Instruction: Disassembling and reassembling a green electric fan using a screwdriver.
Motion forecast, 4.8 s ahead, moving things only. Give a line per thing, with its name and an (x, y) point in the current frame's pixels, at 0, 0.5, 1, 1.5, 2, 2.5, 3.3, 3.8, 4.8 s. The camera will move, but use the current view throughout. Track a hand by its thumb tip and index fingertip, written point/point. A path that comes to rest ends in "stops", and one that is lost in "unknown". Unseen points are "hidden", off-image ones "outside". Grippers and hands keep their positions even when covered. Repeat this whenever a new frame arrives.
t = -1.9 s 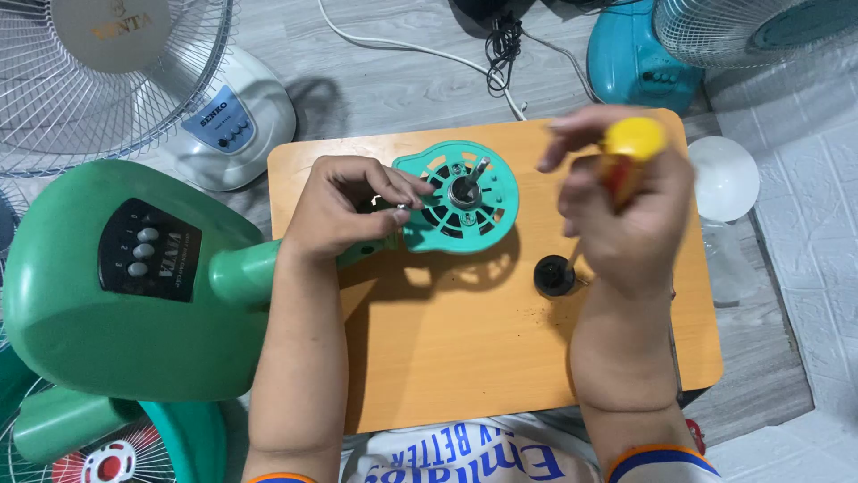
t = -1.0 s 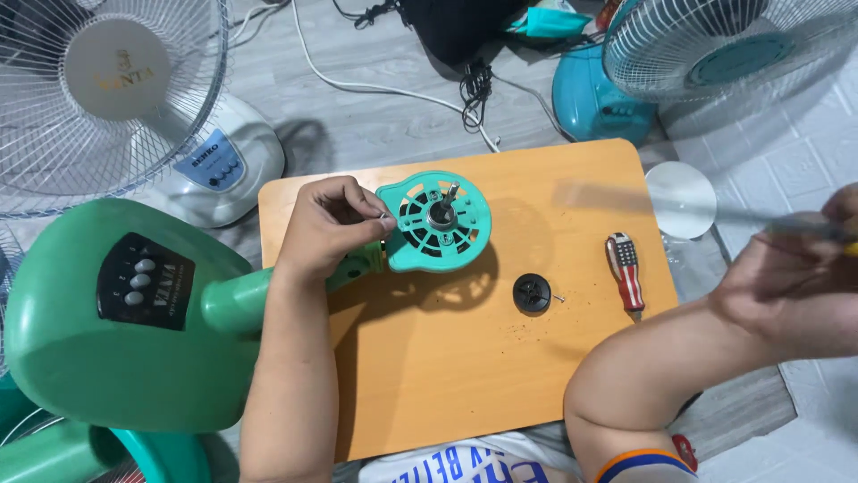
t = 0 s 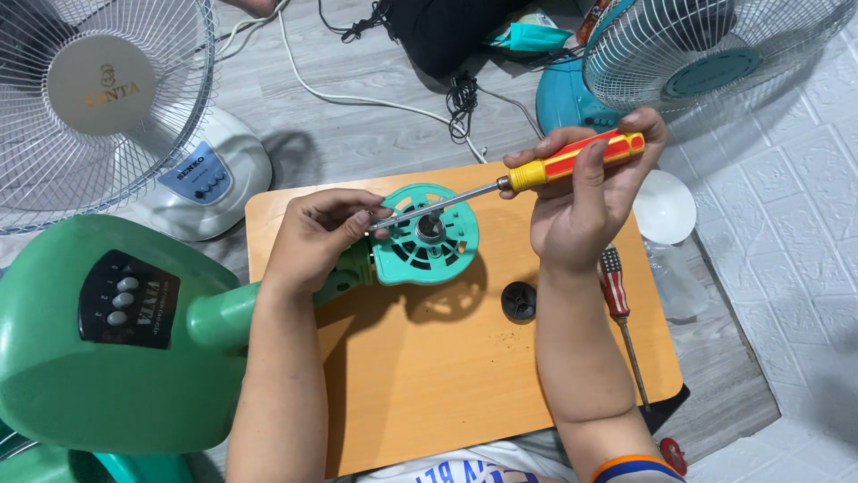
yellow and red screwdriver: (516, 180) (506, 191) (499, 199) (498, 197) (496, 217) (500, 192) (617, 186) (562, 201) (435, 215)
green electric fan body: (210, 321) (210, 321) (210, 321) (210, 321) (210, 321) (210, 321) (215, 309) stops
small silver screw: (370, 225) (356, 194) (346, 190) (347, 187) (349, 197) (351, 192) (451, 241) (432, 233) hidden
left hand: (369, 218)/(375, 202) (350, 202)/(347, 198) (341, 199)/(341, 196) (341, 195)/(346, 195) (342, 195)/(344, 196) (343, 201)/(349, 186) (401, 284)/(409, 205) (396, 281)/(412, 204) (394, 280)/(402, 200)
right hand: (594, 144)/(628, 120) (594, 187)/(636, 170) (590, 202)/(624, 186) (588, 211)/(622, 192) (577, 245)/(595, 203) (556, 201)/(639, 171) (716, 155)/(723, 134) (631, 206)/(673, 141) (439, 237)/(441, 260)

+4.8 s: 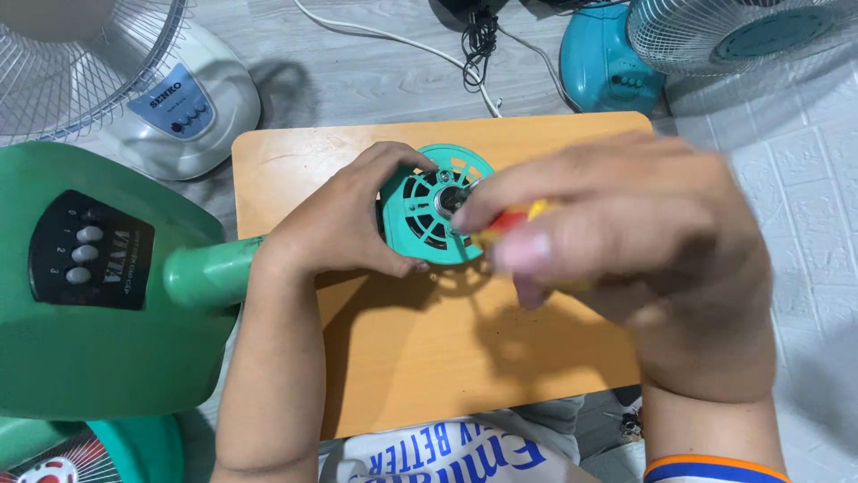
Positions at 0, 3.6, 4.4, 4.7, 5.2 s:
yellow and red screwdriver: (507, 225) hidden (512, 180) (525, 198) (521, 197)

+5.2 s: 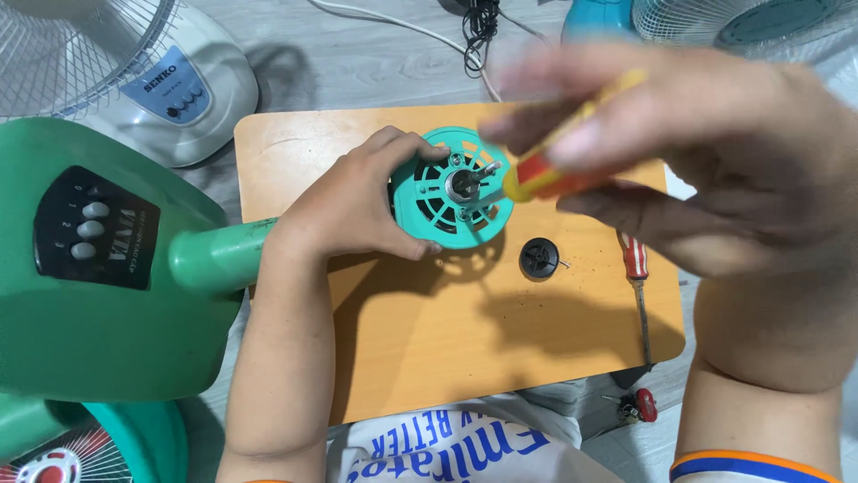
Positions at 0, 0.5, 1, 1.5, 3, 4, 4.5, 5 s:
yellow and red screwdriver: (534, 174) (511, 166) (526, 148) (847, 265) (586, 244) stops
green electric fan body: (193, 260) (199, 259) (195, 262) (198, 264) (199, 262) (193, 264) (99, 311) (405, 327)
round black knob: (539, 258) (539, 258) (539, 258) (539, 258) (546, 260) (497, 238) (488, 238) (488, 238)
small silver screw: (463, 215) (464, 213) (457, 213) (460, 223) (460, 223) (449, 234) (468, 302) hidden
left hand: (422, 249)/(437, 157) (422, 249)/(436, 155) (415, 253)/(430, 158) (412, 260)/(432, 166) (409, 266)/(446, 138) (365, 256)/(351, 191) (324, 343)/(276, 228) (443, 286)/(365, 218)
right hand: (552, 219)/(574, 132) (480, 203)/(514, 95) (499, 168)/(584, 47) outside (534, 282)/(540, 236) (494, 268)/(509, 243) (569, 378)/(844, 277) unknown

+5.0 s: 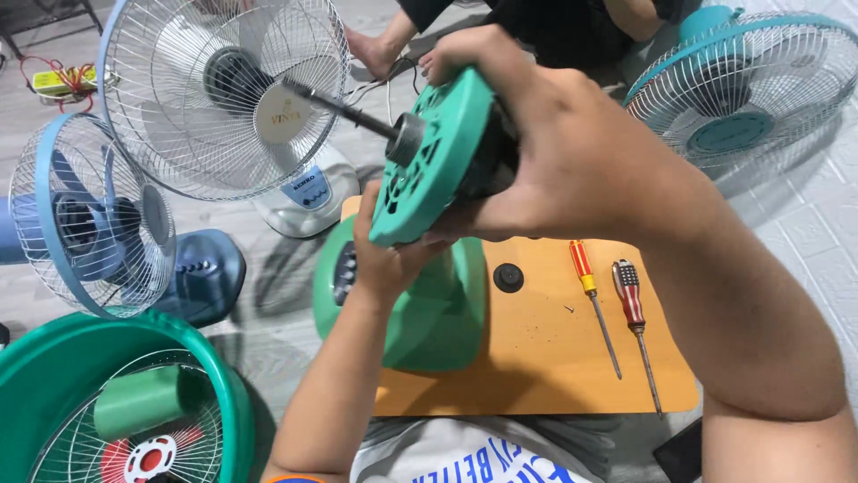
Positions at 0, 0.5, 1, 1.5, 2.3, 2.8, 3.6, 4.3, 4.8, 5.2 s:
green cylindrical motor cover: (147, 400) (147, 400) (147, 400) (147, 400) (147, 400) (125, 391) (145, 368) (124, 415) (89, 436) outside
left hand: (448, 233)/(410, 189) (447, 233)/(416, 195) (431, 236)/(417, 202) (412, 251)/(412, 238) (408, 253)/(416, 245) (167, 386)/(148, 369) (170, 382)/(76, 381) (62, 468)/(63, 459) (68, 477)/(63, 460) outside
right hand: (456, 228)/(438, 69) (438, 231)/(413, 102) (438, 239)/(409, 97) (413, 237)/(370, 112) (425, 272)/(351, 88) (540, 367)/(538, 326) (492, 355)/(492, 330) (498, 350)/(498, 327) (502, 350)/(503, 324) (507, 347)/(508, 326)

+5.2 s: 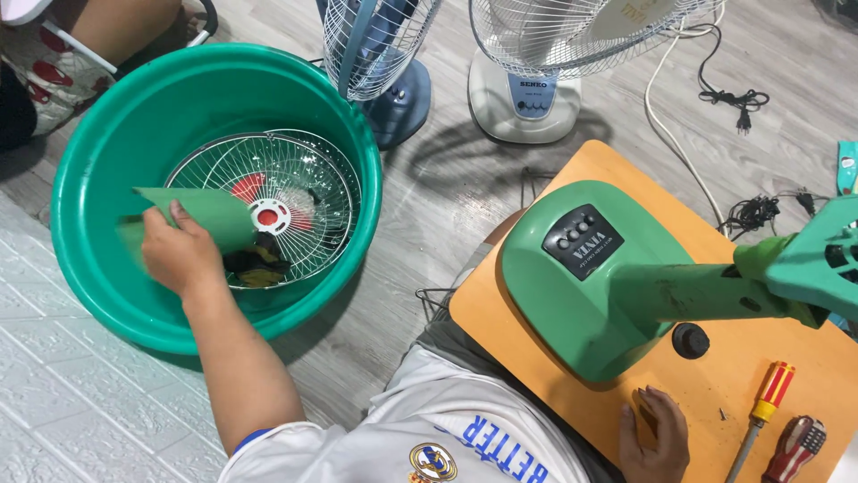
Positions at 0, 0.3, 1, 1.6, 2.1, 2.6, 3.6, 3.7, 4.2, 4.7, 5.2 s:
green electric fan body: (650, 293) (650, 293) (650, 293) (650, 293) (650, 293) (650, 293) (675, 327) (674, 324) (674, 319) (672, 341) (665, 345)
green cylindrical motor cover: (194, 225) (161, 177) (182, 173) (210, 218) (217, 205) outside outside outside outside outside outside
left hand: (166, 205)/(165, 215) (77, 208)/(122, 186) (103, 191)/(117, 169) (73, 215)/(108, 185) unknown
right hand: (625, 412)/(645, 398) (620, 408)/(640, 397) (513, 346)/(506, 322) (298, 243)/(243, 229) (248, 232)/(210, 192) (573, 381)/(746, 391) outside outside outside outside (816, 435)/outside

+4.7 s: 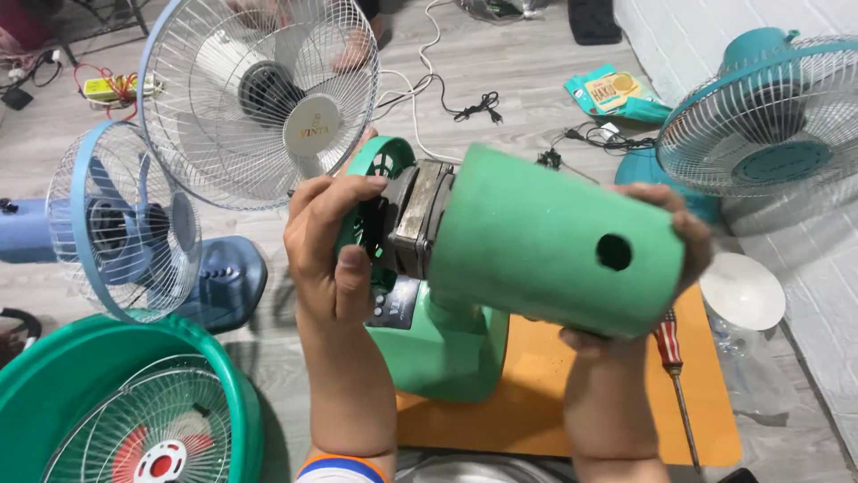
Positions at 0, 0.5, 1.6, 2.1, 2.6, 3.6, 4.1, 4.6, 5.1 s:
green electric fan body: (449, 315) (427, 327) (439, 325) (450, 324) (454, 324) (441, 325) (408, 334) stops
green cylindrical motor cover: (552, 241) (505, 240) (517, 250) (495, 233) (474, 227) (454, 239) (411, 249) hidden hidden
left hand: (361, 250)/(385, 185) (352, 277)/(382, 193) (359, 284)/(351, 191) (414, 288)/(356, 193) (412, 279)/(340, 207) (435, 276)/(413, 183) (304, 346)/(275, 312) outside (192, 415)/(179, 386)
right hand: (551, 333)/(669, 218) (506, 337)/(614, 213) (514, 300)/(558, 234) (502, 312)/(555, 226) (486, 307)/(568, 186) (492, 354)/(537, 204) (590, 352)/(624, 288) (550, 397)/(550, 381) (551, 383)/(553, 371)

